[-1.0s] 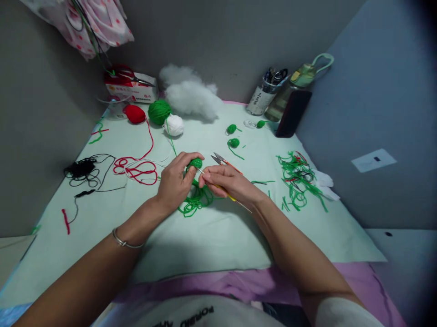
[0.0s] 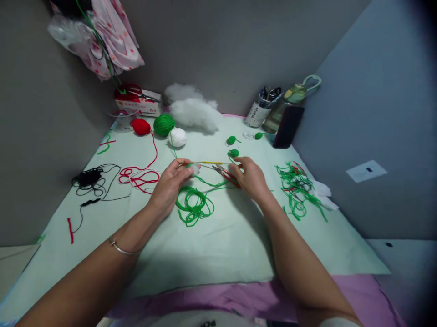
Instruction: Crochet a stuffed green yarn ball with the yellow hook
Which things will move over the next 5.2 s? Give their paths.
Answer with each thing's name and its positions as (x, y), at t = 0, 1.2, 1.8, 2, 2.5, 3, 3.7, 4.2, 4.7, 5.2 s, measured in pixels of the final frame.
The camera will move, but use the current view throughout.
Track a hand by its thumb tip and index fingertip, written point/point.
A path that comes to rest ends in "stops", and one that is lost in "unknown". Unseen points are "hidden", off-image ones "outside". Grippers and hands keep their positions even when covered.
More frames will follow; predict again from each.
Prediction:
small green crocheted ball: (190, 169) (205, 179) (202, 181) (204, 180) (199, 181) (204, 182) (200, 176) (199, 172) (204, 173) (200, 171)
yellow crochet hook: (212, 163) (204, 165) stops
left hand: (197, 167)/(191, 164) (210, 178)/(208, 172) (206, 181)/(203, 178) (208, 176)/(205, 176) (205, 182)/(199, 178) (210, 178)/(205, 180) (206, 176)/(202, 170) (203, 176)/(200, 167) (208, 178)/(204, 169) (204, 175)/(200, 165)
right hand: (232, 161)/(230, 161) (206, 175)/(209, 191) (203, 185)/(205, 193) (205, 180)/(218, 192) (201, 188)/(199, 194) (204, 177)/(214, 189) (204, 182)/(203, 190) (197, 185)/(198, 195) (205, 176)/(206, 171) (202, 179)/(202, 163)

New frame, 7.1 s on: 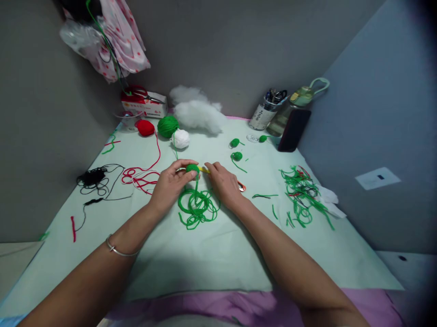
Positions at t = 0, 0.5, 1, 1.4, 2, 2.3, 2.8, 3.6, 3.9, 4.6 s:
small green crocheted ball: (193, 170) (187, 169) (191, 168) (192, 171) (194, 177) (194, 173) (195, 174) (197, 177) (200, 180) (188, 164)
yellow crochet hook: (204, 170) (215, 183) (214, 193) (214, 187) (222, 188) (221, 190) (219, 192) (219, 199) (212, 195) (210, 175)
left hand: (199, 171)/(197, 164) (194, 168)/(190, 164) (196, 171)/(197, 163) (198, 173)/(199, 165) (200, 175)/(202, 173) (201, 174)/(200, 169) (200, 176)/(203, 168) (202, 178)/(204, 173) (203, 182)/(207, 181) (192, 169)/(191, 158)
right hand: (212, 175)/(203, 166) (210, 182)/(205, 182) (203, 179)/(193, 191) (205, 179)/(199, 187) (213, 178)/(203, 185) (203, 184)/(194, 185) (204, 182)/(199, 188) (205, 181)/(202, 190) (202, 188)/(202, 197) (202, 172)/(201, 182)

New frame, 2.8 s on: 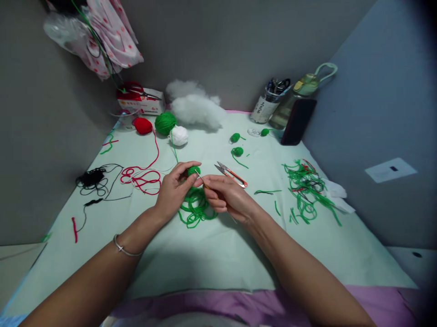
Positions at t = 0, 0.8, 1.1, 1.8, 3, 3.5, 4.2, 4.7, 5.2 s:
small green crocheted ball: (193, 172) (196, 175) (198, 178) (186, 162) (187, 164) (178, 163) (141, 151) (175, 165) (193, 177)
yellow crochet hook: (217, 191) (217, 198) (210, 194) (208, 175) (215, 173) (210, 185) (243, 173) (266, 165) (239, 162)
left hand: (199, 174)/(201, 165) (201, 176)/(203, 171) (202, 180)/(206, 179) (190, 167)/(189, 156) (193, 165)/(195, 163) (182, 163)/(186, 160) (145, 147)/(143, 147) (183, 166)/(181, 164) (201, 177)/(201, 178)
right hand: (201, 180)/(197, 187) (203, 179)/(200, 188) (200, 187)/(201, 196) (200, 170)/(199, 180) (194, 166)/(194, 181) (186, 183)/(189, 202) unknown

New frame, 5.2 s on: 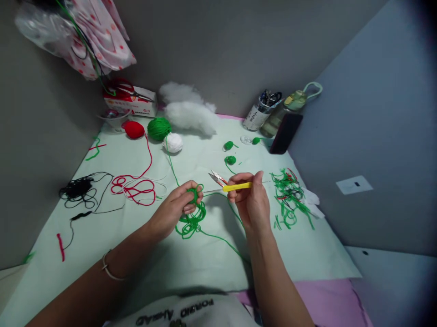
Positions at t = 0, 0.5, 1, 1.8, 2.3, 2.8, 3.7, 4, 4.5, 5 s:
small green crocheted ball: (192, 195) (193, 195) (187, 192) (179, 189) (193, 193) (196, 196) (214, 199) (218, 204) (239, 200) (238, 197)
yellow crochet hook: (238, 186) (234, 186) (230, 189) (221, 193) (254, 182) (242, 181) (237, 199) (236, 205) (260, 202) (260, 201)
loose green working yarn: (191, 219) (191, 219) (194, 218) (192, 216) (192, 221) (192, 222) (199, 229) (201, 233) (202, 228) (207, 232)
left hand: (200, 196)/(200, 195) (199, 192)/(200, 194) (203, 187)/(196, 193) (195, 185)/(189, 192) (199, 190)/(201, 188) (200, 191)/(202, 193) (212, 191)/(219, 190) (221, 195)/(226, 194) (185, 177)/(185, 204) (204, 191)/(208, 187)
right hand: (262, 168)/(233, 180) (235, 176)/(230, 181) (226, 183)/(224, 183) (225, 196)/(218, 189) (252, 177)/(248, 180) (244, 175)/(239, 178) (229, 199)/(216, 193) (220, 207)/(212, 197) (241, 198)/(243, 197) (245, 192)/(243, 186)

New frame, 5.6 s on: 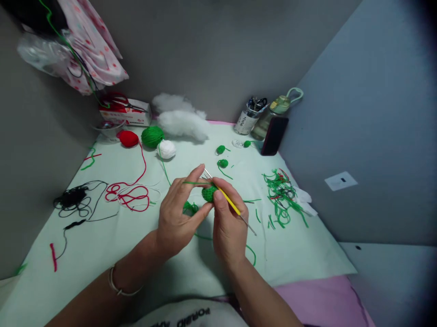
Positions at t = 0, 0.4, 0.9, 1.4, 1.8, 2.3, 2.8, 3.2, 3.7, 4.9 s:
small green crocheted ball: (210, 193) (207, 195) (206, 203) (203, 206) (202, 206) (201, 201) (200, 205) (205, 207) (208, 210) (203, 207)
yellow crochet hook: (228, 200) (242, 204) (237, 194) (243, 191) (247, 189) (235, 227) (254, 202) (237, 225) (247, 203) (235, 231)
loose green working yarn: (190, 211) (188, 213) (187, 213) (186, 215) (186, 217) (185, 219) (184, 226) (191, 228) (190, 221) (188, 229)
left hand: (212, 200)/(205, 164) (213, 202)/(198, 160) (210, 211)/(198, 161) (206, 213)/(206, 172) (204, 214)/(208, 174) (208, 210)/(204, 175) (203, 208)/(205, 178) (207, 209)/(212, 185) (213, 218)/(213, 184) (205, 204)/(209, 186)
right hand: (217, 189)/(213, 180) (228, 195)/(223, 186) (221, 193)/(218, 188) (233, 190)/(223, 194) (236, 190)/(225, 196) (214, 209)/(202, 205) (240, 196)/(230, 197) (220, 207)/(212, 199) (226, 199)/(218, 198) (217, 213)/(207, 207)

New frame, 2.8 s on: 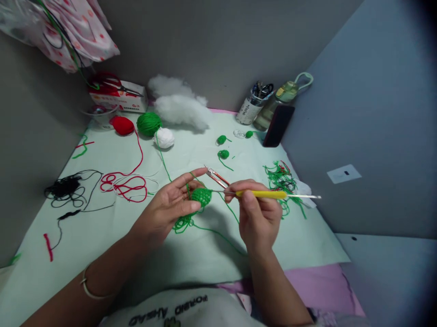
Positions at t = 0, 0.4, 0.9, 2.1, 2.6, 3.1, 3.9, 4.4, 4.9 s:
small green crocheted ball: (201, 197) (207, 199) (210, 202) (204, 199) (201, 199) (200, 202) (204, 204) (200, 204) (197, 201)
yellow crochet hook: (261, 194) (242, 219) (252, 195) (239, 225) (251, 198) (251, 191) (244, 202) (245, 184) (240, 207)
loose green working yarn: (184, 219) (192, 221) (190, 213) (188, 221) (186, 220) (183, 212) (188, 210) (183, 209) (184, 209)
left hand: (204, 201)/(207, 169) (209, 201)/(214, 176) (215, 211)/(215, 175) (207, 196)/(210, 177) (206, 205)/(204, 171) (206, 210)/(211, 180) (211, 214)/(212, 179) (206, 212)/(211, 181) (203, 207)/(209, 183)
right hand: (244, 188)/(234, 189) (222, 200)/(215, 191) (229, 191)/(221, 189) (219, 206)/(209, 200) (231, 194)/(223, 195) (235, 193)/(224, 195) (224, 196)/(216, 194) (234, 185)/(223, 192) (214, 205)/(202, 203)

